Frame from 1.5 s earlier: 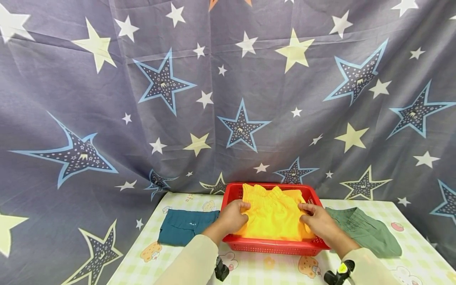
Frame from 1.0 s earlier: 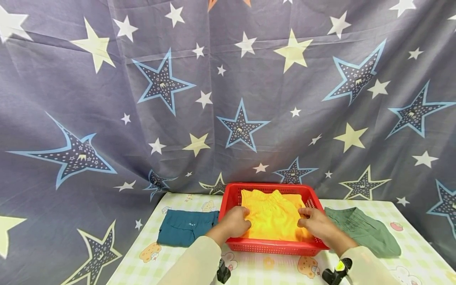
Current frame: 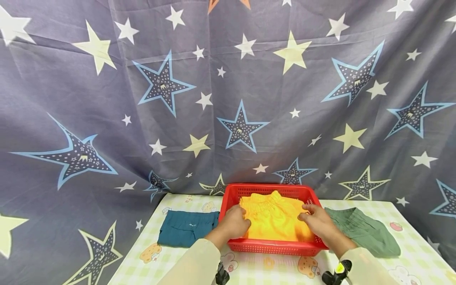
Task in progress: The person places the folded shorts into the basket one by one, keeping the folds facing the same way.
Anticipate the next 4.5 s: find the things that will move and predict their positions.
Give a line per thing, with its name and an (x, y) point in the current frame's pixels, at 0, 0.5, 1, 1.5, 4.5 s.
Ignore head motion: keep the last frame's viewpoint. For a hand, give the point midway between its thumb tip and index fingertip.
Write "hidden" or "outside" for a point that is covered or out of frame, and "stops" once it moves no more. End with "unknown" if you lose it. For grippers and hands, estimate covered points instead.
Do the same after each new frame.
teal folded shorts: (188, 228) (188, 228) (188, 228) (192, 229) (200, 261)
left hand: (241, 216) (210, 192) (177, 206) (177, 220) (176, 247)
right hand: (294, 210) (292, 205) (272, 216) (252, 250) (230, 270)

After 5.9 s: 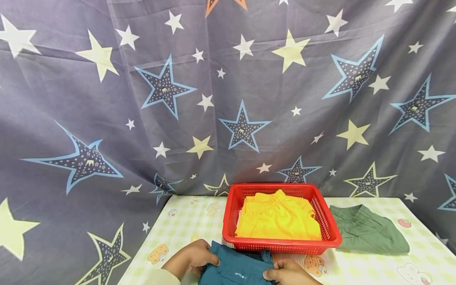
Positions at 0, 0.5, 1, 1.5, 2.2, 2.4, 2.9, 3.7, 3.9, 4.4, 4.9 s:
teal folded shorts: (235, 271) (260, 272) (277, 272) (284, 271) (286, 262) (285, 250) (282, 231) (274, 213) (274, 214) (274, 217) (275, 219)
left hand: (210, 258) (228, 266) (241, 271) (247, 271) (249, 247) (247, 237) (246, 221) (241, 203) (240, 203) (242, 210) (242, 214)
right hand: (263, 274) (290, 273) (306, 272) unknown

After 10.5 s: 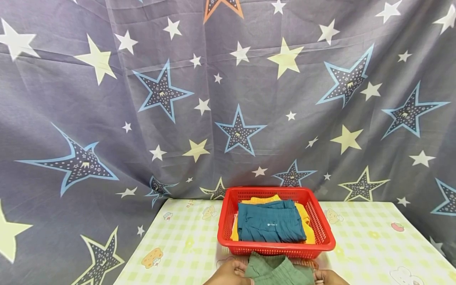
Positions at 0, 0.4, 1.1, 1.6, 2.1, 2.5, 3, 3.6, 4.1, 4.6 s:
green folded shorts: (279, 274) (278, 273) (280, 268) (279, 262) (280, 247) (278, 233) (274, 220) (271, 216) stops
left hand: (244, 275) (241, 272) (240, 266) (239, 254) (240, 234) (242, 222) (242, 208) (241, 207) (248, 207) (256, 212)

